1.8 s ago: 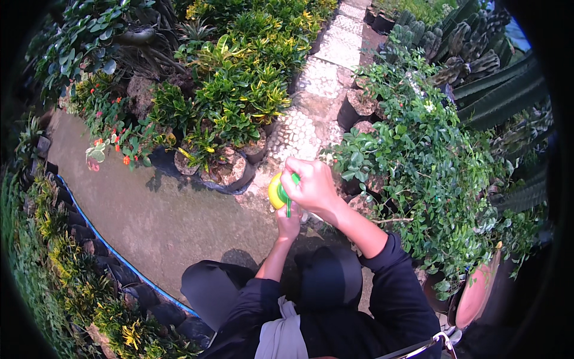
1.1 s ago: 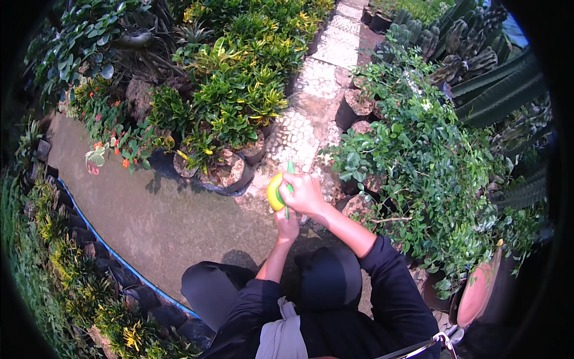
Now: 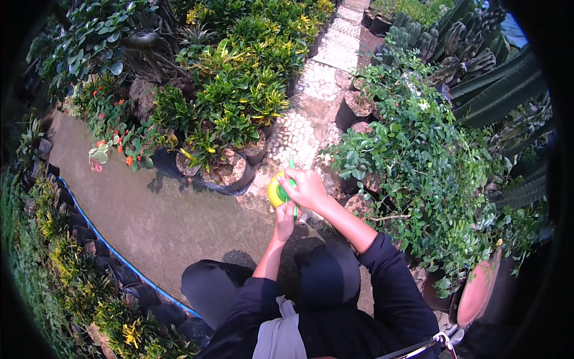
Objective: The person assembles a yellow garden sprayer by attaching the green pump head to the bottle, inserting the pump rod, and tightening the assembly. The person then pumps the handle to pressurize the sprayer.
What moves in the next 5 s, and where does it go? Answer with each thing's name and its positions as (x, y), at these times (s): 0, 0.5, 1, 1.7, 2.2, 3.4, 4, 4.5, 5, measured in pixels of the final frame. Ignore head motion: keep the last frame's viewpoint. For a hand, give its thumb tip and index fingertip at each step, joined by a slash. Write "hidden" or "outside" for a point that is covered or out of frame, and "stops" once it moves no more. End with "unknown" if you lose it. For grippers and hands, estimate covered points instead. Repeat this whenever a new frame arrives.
left hand: (291, 200)/(297, 212) (292, 196)/(298, 212) (293, 198)/(299, 213) (294, 198)/(300, 213) (293, 198)/(298, 214) (294, 203)/(280, 178) (289, 203)/(278, 178) (289, 202)/(274, 181) (292, 201)/(272, 183)
right hand: (282, 180)/(290, 181) (290, 154)/(289, 159) (292, 153)/(288, 157) (292, 153)/(291, 157) (291, 155)/(287, 156) (288, 174)/(294, 172) (284, 180)/(288, 178) (279, 190)/(286, 182) (287, 207)/(283, 198)

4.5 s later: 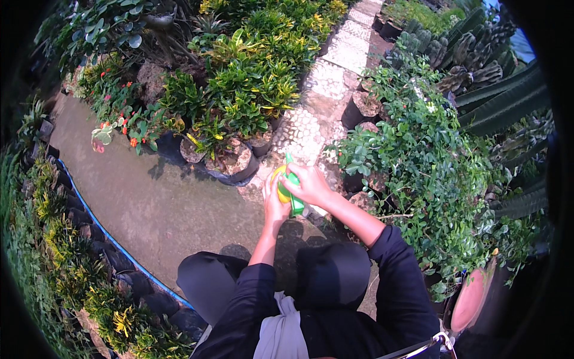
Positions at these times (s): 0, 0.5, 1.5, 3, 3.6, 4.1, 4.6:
yellow garden sprayer with green pump head: (288, 188) (292, 184) (293, 185) (291, 189) (291, 188) (333, 131) hidden
left hand: (293, 195)/(280, 174) (295, 195)/(277, 175) (300, 201)/(277, 178) (270, 161)/(277, 163) (271, 162)/(280, 165) (280, 81)/(294, 87) unknown
right hand: (286, 182)/(292, 174) (291, 200)/(288, 191) (304, 195)/(299, 207) (296, 198)/(298, 213) (289, 204)/(293, 214) (339, 150)/(338, 165) unknown

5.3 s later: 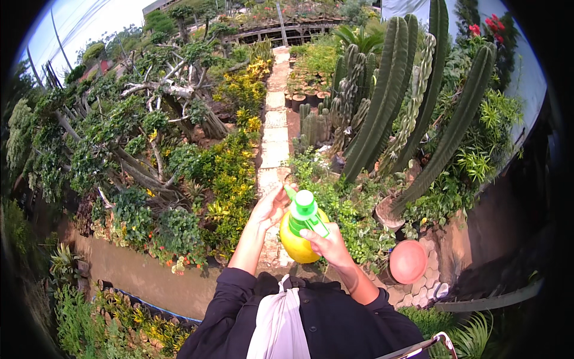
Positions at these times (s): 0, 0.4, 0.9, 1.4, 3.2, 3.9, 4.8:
yellow garden sprayer with green pump head: (303, 230) (288, 219) (255, 208) (249, 188) (225, 216) (226, 213) (221, 209)
left hand: (279, 183)/(290, 184) (272, 171)/(283, 172) (248, 158)/(264, 159) (240, 192)/(259, 191) (228, 219)/(235, 235) stops
right hand: (302, 229)/(306, 237) (287, 217)/(293, 229) (255, 203)/(262, 214) (227, 185)/(235, 197) (221, 198)/(226, 201) (219, 194)/(225, 197) (210, 181)/(215, 184)

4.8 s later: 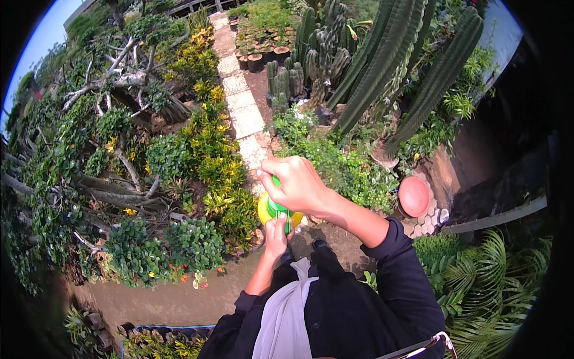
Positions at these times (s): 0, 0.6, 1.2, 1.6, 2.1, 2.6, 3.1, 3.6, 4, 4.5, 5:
yellow garden sprayer with green pump head: (279, 207) (283, 211) (283, 215) (282, 213) (280, 211) (282, 217) (295, 220) stops
left hand: (281, 213)/(291, 227) (282, 216)/(291, 230) (281, 214)/(291, 228) (280, 212)/(290, 228) (278, 213)/(288, 228) (279, 218)/(287, 233) (294, 225)/(298, 241) (299, 225)/(301, 239) (299, 225)/(302, 239) (297, 225)/(300, 240) (293, 224)/(300, 241)
right hand: (264, 177)/(271, 178) (267, 171)/(278, 175) (267, 188)/(279, 192) (260, 151)/(274, 163) (291, 168)/(295, 175) (310, 199)/(312, 208) (298, 180)/(299, 189) (304, 180)/(298, 182) (304, 180)/(296, 182) (301, 181)/(297, 182) (300, 184)/(294, 185)

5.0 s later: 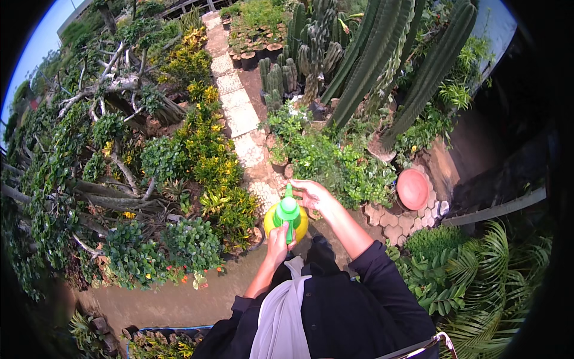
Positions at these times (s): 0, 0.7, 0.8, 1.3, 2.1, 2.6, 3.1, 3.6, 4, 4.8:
yellow garden sprayer with green pump head: (286, 218) (282, 216) (281, 218) (286, 213) (282, 204) (292, 202) (314, 191) (323, 176) (320, 178) (309, 182)
left hand: (284, 222)/(292, 239) (281, 221)/(290, 236) (281, 220)/(290, 235) (286, 216)/(291, 237) (272, 207)/(292, 220) (300, 217)/(295, 211) (265, 202)/(270, 203) (274, 194)/(307, 187) (274, 193)/(303, 185) (266, 195)/(292, 186)
right hand: (290, 181)/(285, 182) (291, 180)/(288, 178) (282, 194)/(283, 188) (286, 162)/(295, 173) (306, 195)/(298, 209) (298, 197)/(288, 206) (316, 189)/(319, 192) (356, 187)/(358, 183) (358, 185)/(358, 180) (353, 170)/(344, 151)

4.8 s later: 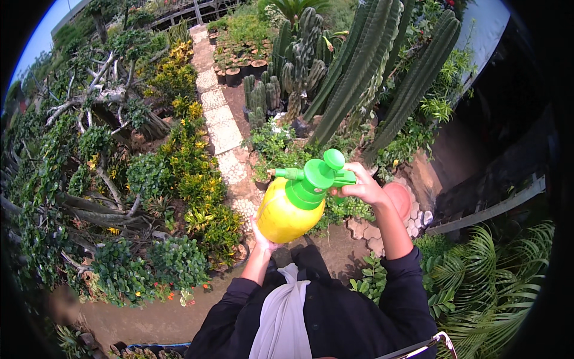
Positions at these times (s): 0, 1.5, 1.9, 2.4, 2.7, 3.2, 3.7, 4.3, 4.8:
yellow garden sprayer with green pump head: (295, 201) (284, 208) (291, 221) (302, 216) (302, 216) (300, 226) stops
left hand: (253, 213)/(278, 204) (250, 210)/(255, 207) (305, 185)/(300, 172) (304, 179)/(308, 183) (304, 167)/(309, 168) (307, 187)/(310, 191) (302, 207)/(303, 185) (298, 166)/(292, 140) (303, 185)/(301, 162)
right hand: (338, 190)/(329, 171) (299, 192)/(298, 210) (301, 202)/(299, 217) (308, 201)/(310, 218) (308, 205)/(309, 221) (308, 210)/(308, 225) (309, 212)/(307, 226) (307, 218)/(307, 233) (308, 217)/(307, 232)

